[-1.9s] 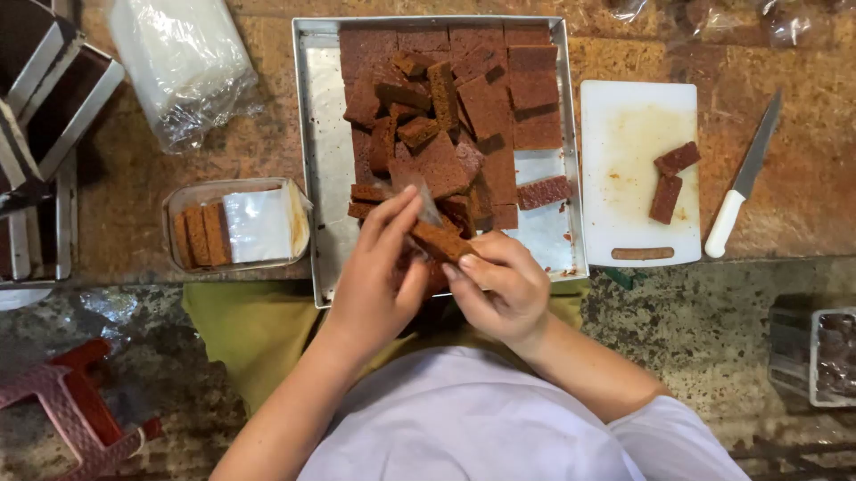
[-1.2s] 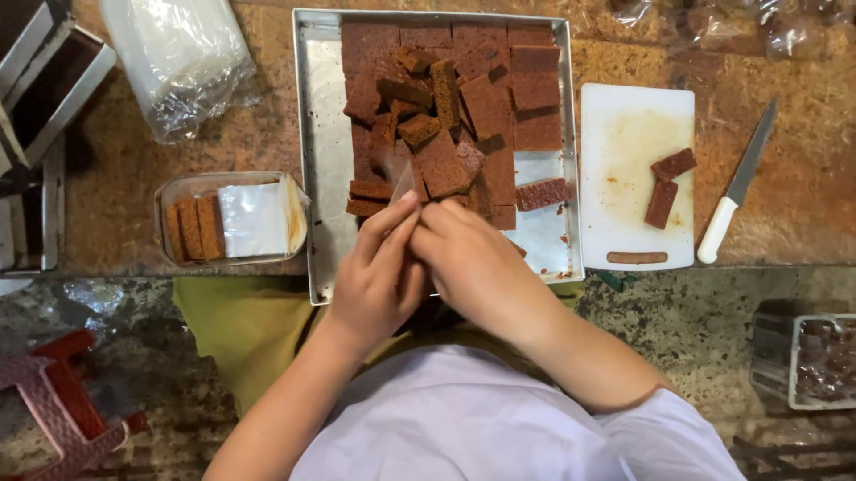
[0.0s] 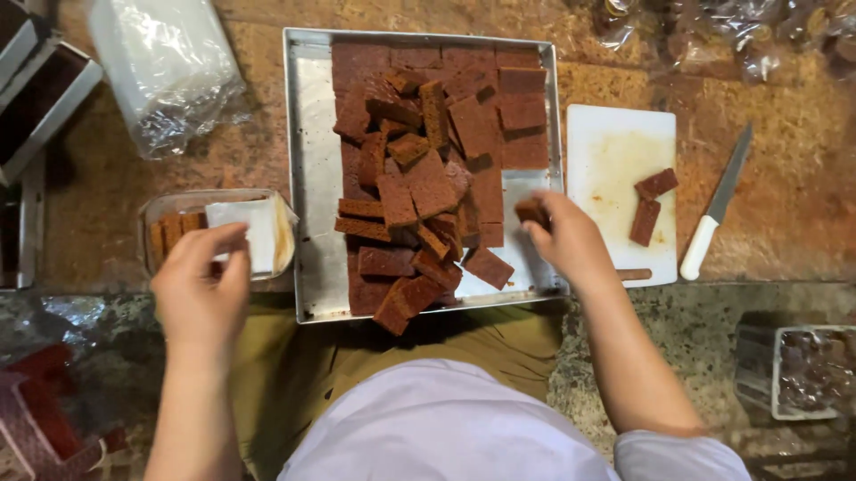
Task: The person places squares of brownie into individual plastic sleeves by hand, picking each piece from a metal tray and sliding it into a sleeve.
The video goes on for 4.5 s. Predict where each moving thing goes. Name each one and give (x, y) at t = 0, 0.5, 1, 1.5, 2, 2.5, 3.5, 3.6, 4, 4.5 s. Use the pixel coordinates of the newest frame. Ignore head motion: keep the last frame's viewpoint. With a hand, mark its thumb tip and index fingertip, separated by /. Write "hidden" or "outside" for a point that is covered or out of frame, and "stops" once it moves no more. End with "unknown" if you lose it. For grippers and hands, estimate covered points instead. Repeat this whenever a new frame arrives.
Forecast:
dark brownie slice: (531, 211) (411, 229) (405, 242) hidden hidden hidden hidden hidden hidden hidden
clear plastic sleeve: (230, 247) (371, 183) (412, 231) hidden hidden hidden hidden hidden hidden hidden
brownie square: (429, 184) (429, 184) (429, 184) (429, 184) (425, 213) (398, 222) hidden hidden hidden hidden
clear plastic sleeve: hidden hidden hidden (242, 221) (316, 222) (383, 193) hidden hidden hidden hidden
brownie square: hidden hidden hidden hidden hidden hidden (415, 195) (393, 219) (392, 228) (429, 201)
clear plastic sleeve: hidden hidden hidden hidden hidden hidden (357, 222) (375, 194) (357, 177) (436, 201)
left hand: (242, 245)/(245, 226) (393, 256)/(412, 206) (464, 320)/(496, 276) (278, 240)/(261, 246) (349, 253)/(363, 213) (435, 276)/(446, 237) (366, 245)/(376, 201) (378, 248)/(385, 187) (384, 237)/(379, 184) (481, 297)/(509, 266)
right hand: (524, 230)/(531, 194) (408, 253)/(410, 245) (430, 214)/(425, 186) (449, 194)/(458, 167) (444, 235)/(480, 209) (426, 224)/(430, 210) (432, 213)/(473, 170) (409, 247)/(429, 236) (406, 245)/(387, 200) (466, 194)/(489, 178)

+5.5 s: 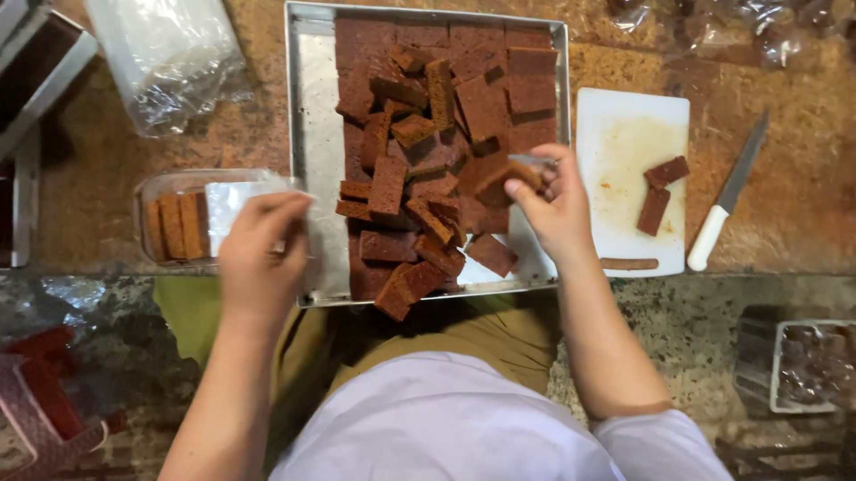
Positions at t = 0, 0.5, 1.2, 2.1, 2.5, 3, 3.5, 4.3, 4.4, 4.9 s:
brownie square: (508, 182) (442, 220) (483, 275) hidden hidden hidden hidden hidden hidden hidden
clear plastic sleeve: (284, 200) (412, 163) (475, 271) hidden hidden hidden hidden hidden hidden hidden
brownie square: hidden hidden hidden (440, 217) (432, 228) (414, 195) hidden hidden hidden hidden
clear plastic sleeve: hidden hidden hidden (291, 167) (393, 217) (409, 164) hidden hidden hidden hidden
brownie square: (412, 130) (412, 130) (412, 130) (412, 130) (412, 130) (412, 130) (412, 130) (377, 223) (384, 235) hidden
clear plastic sleeve: hidden hidden hidden hidden hidden hidden (248, 206) (353, 167) (357, 173) hidden
left hand: (302, 222)/(310, 203) (421, 225)/(446, 188) (382, 251)/(397, 235) (310, 217)/(322, 186) (405, 253)/(427, 194) (432, 237)/(439, 195) (271, 243)/(266, 234) (372, 221)/(374, 182) (379, 225)/(384, 189) (259, 252)/(268, 227)
right hand: (505, 183)/(535, 149) (434, 240)/(436, 228) (488, 246)/(450, 253) (444, 234)/(442, 212) (444, 248)/(465, 242) (427, 221)/(426, 219) (438, 152)/(424, 98) (380, 230)/(364, 208) (385, 229)/(375, 203) (474, 85)/(451, 3)

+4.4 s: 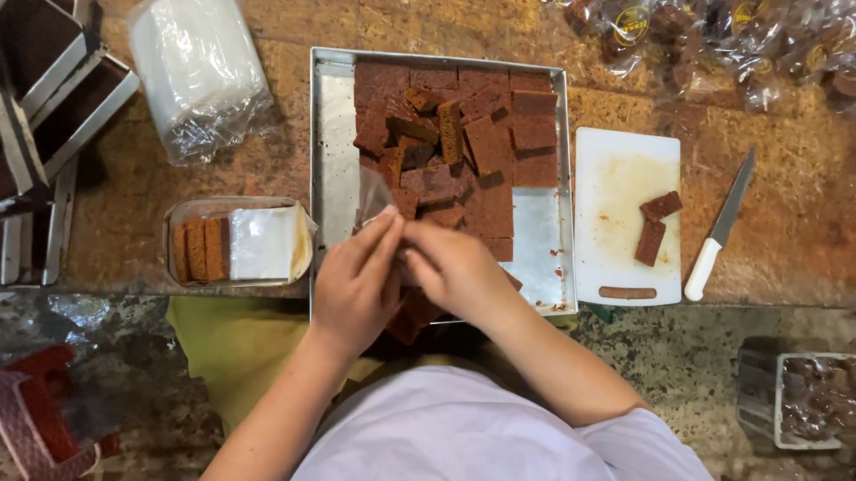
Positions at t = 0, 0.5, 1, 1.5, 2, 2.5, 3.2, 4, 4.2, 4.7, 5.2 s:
brownie square: (451, 134) (451, 134) (462, 143) (395, 259) (448, 288) hidden hidden hidden hidden hidden hidden
clear plastic sleeve: hidden (261, 236) (296, 231) (374, 197) (451, 290) hidden hidden hidden hidden hidden hidden
brownie square: (404, 204) (404, 204) (404, 204) (404, 204) (404, 204) (395, 224) (372, 251) hidden hidden hidden hidden
clear plastic sleeve: hidden hidden hidden hidden hidden (263, 237) (354, 218) hidden hidden hidden hidden
brownie square: hidden hidden hidden hidden hidden hidden (421, 187) (421, 187) (422, 188) (417, 197) (396, 267)
clear plastic sleeve: hidden hidden hidden hidden hidden hidden hidden (265, 232) (264, 236) (309, 229) (373, 206)
left hand: (397, 251)/(403, 218) (278, 274)/(287, 251) (312, 257)/(318, 229) (384, 256)/(390, 212) (447, 356)/(462, 320) (291, 264)/(293, 260) (350, 257)/(364, 212) (302, 254)/(294, 255) (272, 249)/(269, 242) (330, 271)/(362, 244) (378, 258)/(388, 221)
right hand: (401, 255)/(392, 231) (485, 126)/(467, 56) (473, 162)/(480, 123) (409, 267)/(380, 237) (447, 271)/(410, 275) (384, 247)/(404, 199) (379, 276)/(385, 263) (433, 187)/(434, 159) (450, 215)/(455, 189) (436, 196)/(461, 162) (406, 268)/(385, 251)

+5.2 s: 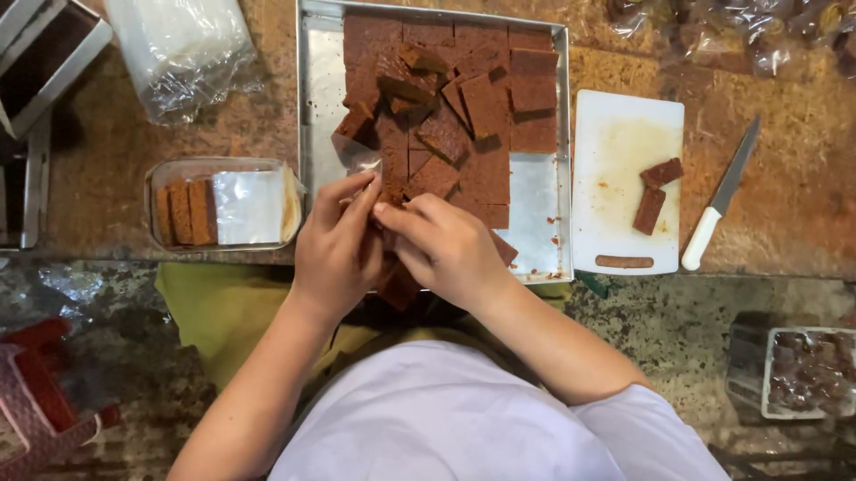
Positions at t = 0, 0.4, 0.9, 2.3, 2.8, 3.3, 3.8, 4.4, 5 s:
brownie square: (384, 220) (404, 225) hidden (426, 262) (436, 242) (410, 264) (386, 327) (401, 206) (362, 206)
clear plastic sleeve: (361, 163) (375, 176) (421, 203) (445, 279) (451, 263) (432, 281) (408, 325) (436, 206) (404, 203)
left hand: (367, 219)/(377, 178) (390, 230)/(396, 189) (463, 246)/(493, 230) (399, 204)/(407, 216) (390, 196)/(401, 211) (388, 203)/(397, 219) (448, 198)/(456, 211) (418, 211)/(417, 182) (399, 193)/(406, 188)
right hand: (396, 229)/(374, 210) (417, 227)/(397, 212) (416, 190)/(416, 170) (441, 247)/(426, 223) (468, 224)/(437, 206) (441, 241)/(421, 226) (434, 321)/(424, 314) (413, 232)/(414, 207) (395, 260)/(391, 199)

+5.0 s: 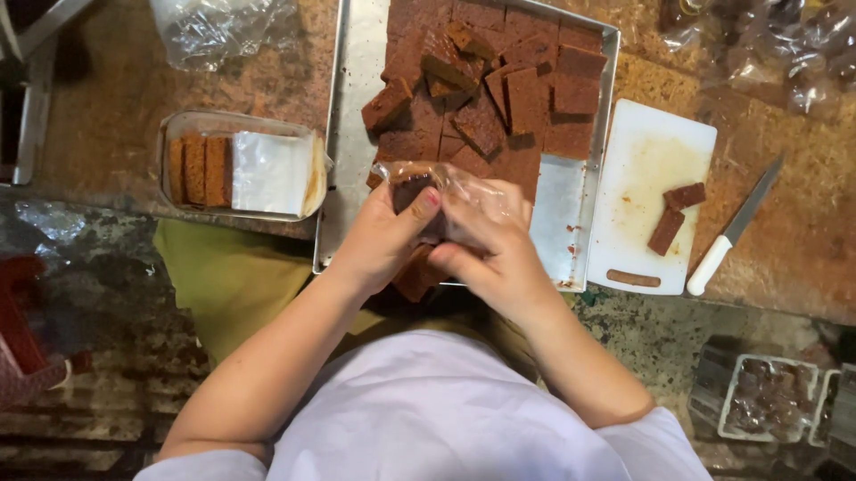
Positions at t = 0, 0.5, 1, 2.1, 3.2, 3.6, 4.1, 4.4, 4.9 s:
brownie square: (417, 200) (509, 323) hidden hidden hidden hidden hidden hidden hidden
clear plastic sleeve: (445, 198) (507, 310) hidden hidden hidden hidden hidden hidden hidden
brownie square: (387, 104) (387, 104) (383, 112) (401, 200) hidden hidden hidden hidden hidden
clear plastic sleeve: hidden hidden (277, 167) (395, 162) hidden hidden hidden hidden hidden
brownie square: (479, 124) (479, 124) (479, 124) (479, 124) (473, 129) (471, 140) (437, 208) (461, 221) hidden
clear plastic sleeve: hidden hidden hidden hidden (279, 164) (312, 181) (423, 142) (460, 216) hidden
left hand: (441, 186)/(446, 181) (404, 256)/(410, 245) (293, 186)/(305, 191) (384, 204)/(394, 150) (314, 194)/(296, 188) (327, 194)/(338, 174) (430, 210)/(447, 161) (456, 269)/(484, 239) (292, 201)/(293, 198)
right hand: (429, 256)/(434, 192) (514, 284)/(516, 302) (378, 109)/(404, 102) (414, 214)/(394, 186) (485, 130)/(493, 117) (474, 152)/(502, 112) (443, 212)/(428, 190) (457, 206)/(440, 192) (451, 193)/(482, 164)

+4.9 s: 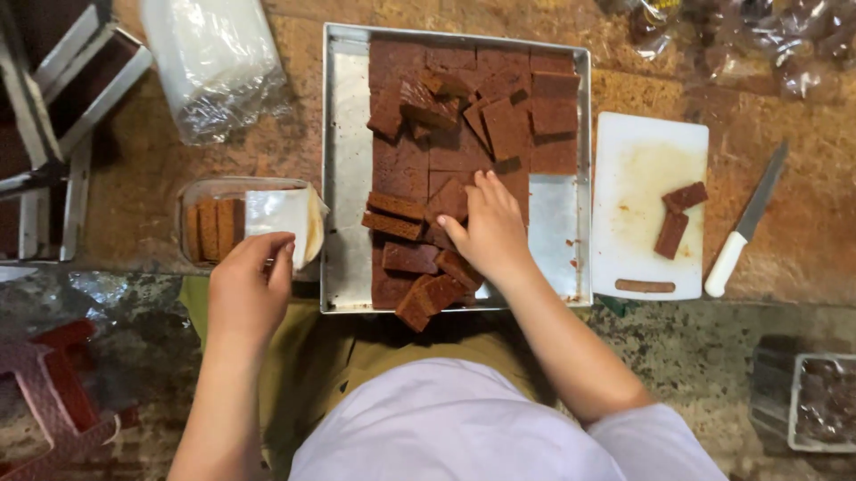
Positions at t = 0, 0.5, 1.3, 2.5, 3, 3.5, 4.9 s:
brownie square: (448, 203) (399, 230) (387, 232) hidden hidden hidden hidden
clear plastic sleeve: (277, 218) (341, 232) (357, 215) hidden hidden hidden hidden
brownie square: hidden hidden hidden (444, 248) (436, 246) (504, 136) hidden
clear plastic sleeve: hidden hidden hidden (280, 217) (395, 203) (492, 143) hidden
left hand: (292, 245)/(292, 242) (364, 261)/(374, 207) (383, 244)/(379, 196) (292, 226)/(291, 223) (417, 252)/(436, 207) (377, 252)/(383, 233) (407, 268)/(426, 229)
right hand: (441, 221)/(468, 189) (419, 247)/(446, 218) (396, 254)/(401, 243) (461, 263)/(461, 253) (439, 268)/(444, 262) (527, 192)/(524, 137) (499, 251)/(533, 234)

